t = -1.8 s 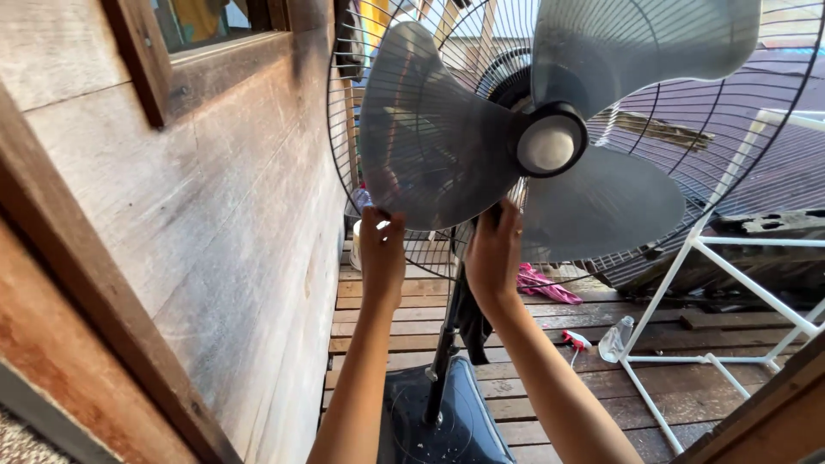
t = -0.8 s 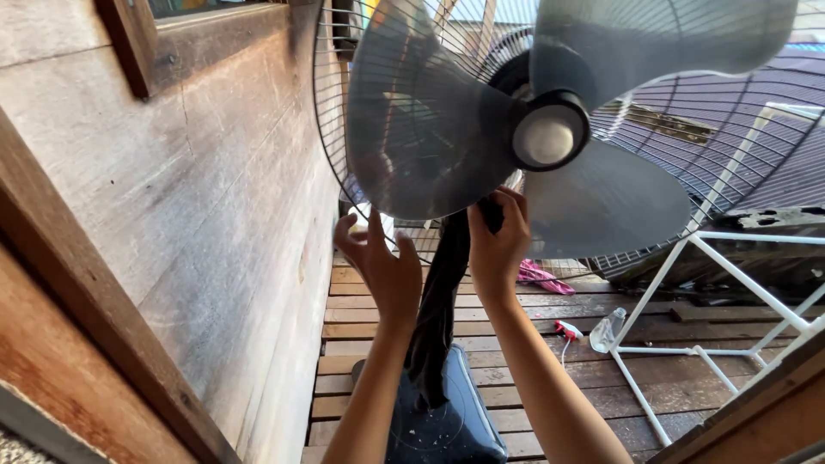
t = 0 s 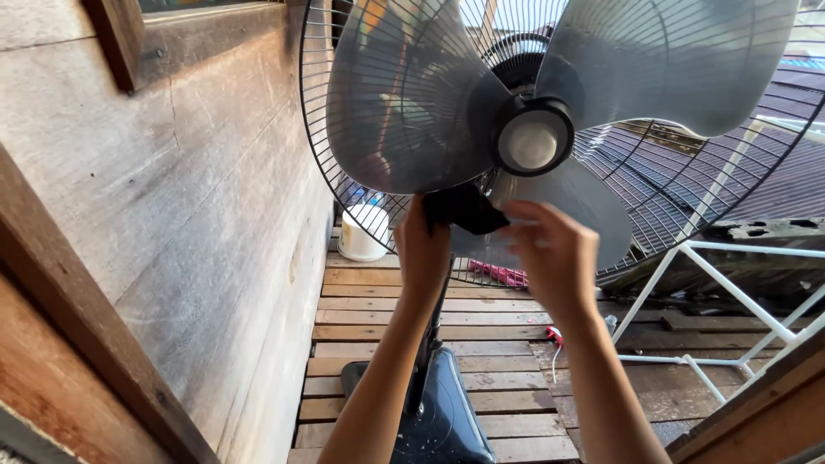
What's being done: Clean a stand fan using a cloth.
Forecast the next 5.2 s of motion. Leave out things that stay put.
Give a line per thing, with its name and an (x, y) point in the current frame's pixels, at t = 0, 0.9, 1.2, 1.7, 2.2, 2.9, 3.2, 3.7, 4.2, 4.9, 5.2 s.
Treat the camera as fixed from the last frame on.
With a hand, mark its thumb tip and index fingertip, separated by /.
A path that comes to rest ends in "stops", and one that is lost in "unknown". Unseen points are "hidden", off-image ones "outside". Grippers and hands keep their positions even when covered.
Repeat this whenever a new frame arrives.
black cloth: (462, 213) (475, 206) (453, 234) (448, 316) (439, 317) (436, 318) (448, 315) (443, 316) (434, 326) (461, 329) (468, 290)
left hand: (441, 210)/(437, 183) (452, 210)/(451, 200) (427, 224)/(394, 186) (470, 202)/(476, 182) (471, 217)/(471, 190) (471, 216)/(479, 195) (494, 192)/(499, 169) (474, 200)/(485, 176) (466, 213)/(473, 196) (486, 219)/(500, 198) (506, 195)/(514, 170)
right hand: (518, 230)/(511, 204) (544, 169)/(586, 179) (544, 167)/(585, 178) (542, 169)/(583, 180) (550, 166)/(591, 178) (554, 169)/(595, 177) (549, 167)/(594, 171) (543, 171)/(593, 176) (558, 161)/(609, 166) (561, 162)/(609, 163) (556, 168)/(605, 166)

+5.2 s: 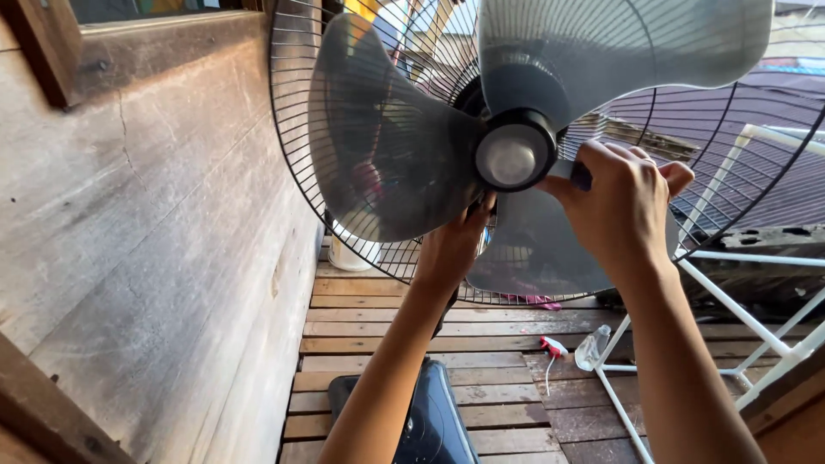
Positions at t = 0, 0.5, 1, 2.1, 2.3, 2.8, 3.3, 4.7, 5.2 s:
black cloth: (446, 309) (430, 336) (428, 338) (446, 357) (444, 350) (497, 221) (466, 350) (517, 223) (520, 209)
stand fan with grey blades: (512, 155) (515, 151) (530, 149) (514, 144) (507, 145) (502, 132) (499, 143) (496, 142) (494, 148)
left hand: (486, 209)/(493, 183) (487, 206)/(490, 190) (480, 212)/(481, 192) (462, 225)/(472, 199) (459, 227)/(472, 192) (480, 236)/(497, 204) (491, 233)/(507, 191) (503, 243)/(516, 207) (506, 233)/(517, 195)
right hand: (535, 183)/(586, 181) (533, 179)/(583, 184) (547, 178)/(594, 180) (547, 249)/(626, 255) (559, 253)/(617, 253) (649, 219)/(685, 205) (665, 216)/(693, 203) (693, 203)/(679, 218) (695, 197)/(682, 210)

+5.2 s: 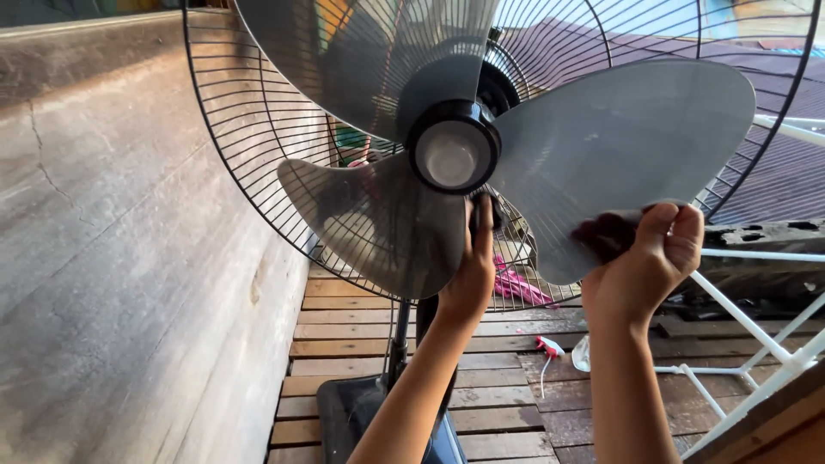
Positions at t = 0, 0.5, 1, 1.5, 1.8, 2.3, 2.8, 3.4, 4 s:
black cloth: (487, 215) (477, 211) (477, 212) (468, 218) (457, 210) (456, 204) (457, 215) (442, 217) (403, 294)
stand fan with grey blades: (452, 152) (439, 153) (434, 152) (432, 153) (432, 150) (447, 141) (451, 143) (440, 151) (443, 142)
left hand: (475, 241)/(481, 201) (474, 232)/(478, 189) (471, 237)/(474, 196) (462, 240)/(464, 199) (448, 227)/(449, 189) (439, 225)/(448, 184) (445, 234)/(450, 192) (443, 209)/(428, 195) (447, 222)/(443, 184)
right hand: (671, 198)/(657, 212) (665, 193)/(647, 210) (662, 194)/(643, 210) (638, 220)/(620, 229) (630, 227)/(613, 237) (605, 245)/(592, 252) (591, 250)/(575, 255) (592, 250)/(576, 257) (579, 255)/(564, 260)

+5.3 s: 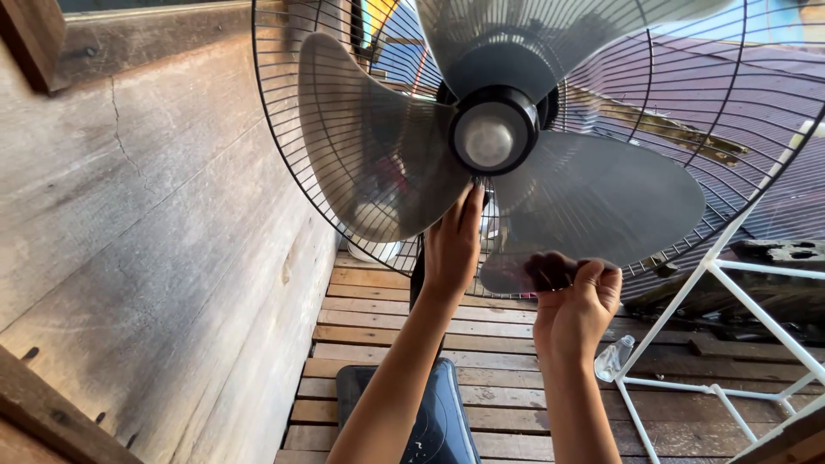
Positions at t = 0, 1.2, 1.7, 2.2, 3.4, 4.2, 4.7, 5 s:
black cloth: (418, 281) (414, 286) (412, 280) (407, 285) (412, 275) (408, 271) (404, 270) (415, 352)
stand fan with grey blades: (491, 134) (500, 137) (505, 137) (503, 138) (504, 141) (515, 137) stops
left hand: (470, 214)/(476, 184) (461, 220)/(466, 193) (481, 200)/(481, 181) (473, 206)/(477, 185) (463, 189)/(453, 173) (468, 186)/(464, 166) (468, 192)/(473, 167) (466, 203)/(470, 185)
right hand: (599, 261)/(587, 264) (577, 273)/(569, 273) (575, 276)/(568, 275) (579, 272)/(570, 270) (560, 279)/(552, 279) stops

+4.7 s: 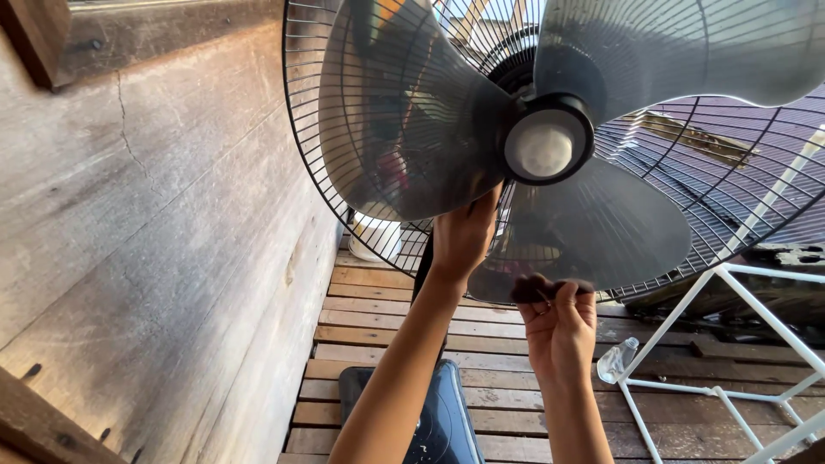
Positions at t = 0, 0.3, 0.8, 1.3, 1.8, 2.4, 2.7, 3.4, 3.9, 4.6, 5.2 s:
black cloth: (424, 271) (435, 355) (441, 357) (417, 271) (432, 355) (422, 369) (424, 292) (497, 237) (464, 394) (450, 380) (438, 379)
stand fan with grey blades: (545, 143) (546, 136) (551, 139) (543, 141) (558, 139) (541, 138) (530, 143) stops
left hand: (492, 192)/(500, 167) (490, 203)/(496, 185) (510, 192)/(515, 178) (483, 200)/(492, 176) (492, 219)/(501, 197) (481, 260)/(485, 250) (480, 237)/(492, 211) (496, 247)/(501, 232) (497, 243)/(492, 233) (486, 251)/(491, 234) (478, 247)/(484, 230)
right hand: (573, 285)/(566, 285) (577, 285)/(568, 284) (576, 286)/(566, 284) (577, 287)/(569, 284) (586, 286)/(580, 286) (615, 282)/(609, 277) (647, 274)/(637, 275) (655, 275)/(649, 275) (640, 277)/(636, 277) (631, 278)/(629, 277) (625, 279)/(619, 278)

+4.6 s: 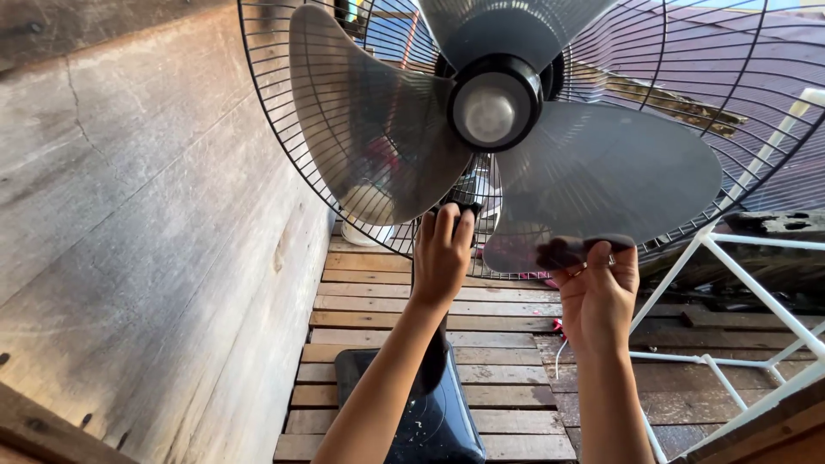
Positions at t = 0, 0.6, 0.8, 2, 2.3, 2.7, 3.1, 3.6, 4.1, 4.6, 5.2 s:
black cloth: (433, 354) (421, 354) (429, 340) (423, 344) (424, 350) (425, 340) (438, 223) (433, 257) (436, 321) (417, 306) (413, 336)
stand fan with grey blades: (492, 107) (495, 111) (495, 111) (494, 112) (490, 116) (481, 104) (492, 110) (492, 117) (492, 117) (508, 121) (515, 123)
left hand: (463, 227)/(467, 210) (455, 224)/(460, 206) (452, 202)/(459, 177) (447, 210)/(433, 184) (444, 204)/(428, 188) (444, 202)/(425, 179) (443, 223)/(427, 209) (440, 241)/(428, 238) (418, 248)/(445, 243) (363, 217)/(365, 226) (346, 210)/(354, 217)
right hand: (601, 244)/(599, 243) (596, 246)/(590, 245) (597, 247)/(590, 245) (597, 254)/(590, 252) (596, 257)/(590, 256) (591, 250)/(588, 246) (539, 242)/(557, 231) (518, 250)/(495, 269) (429, 290)/(435, 238) (437, 261)/(451, 230) (432, 218)/(452, 186)

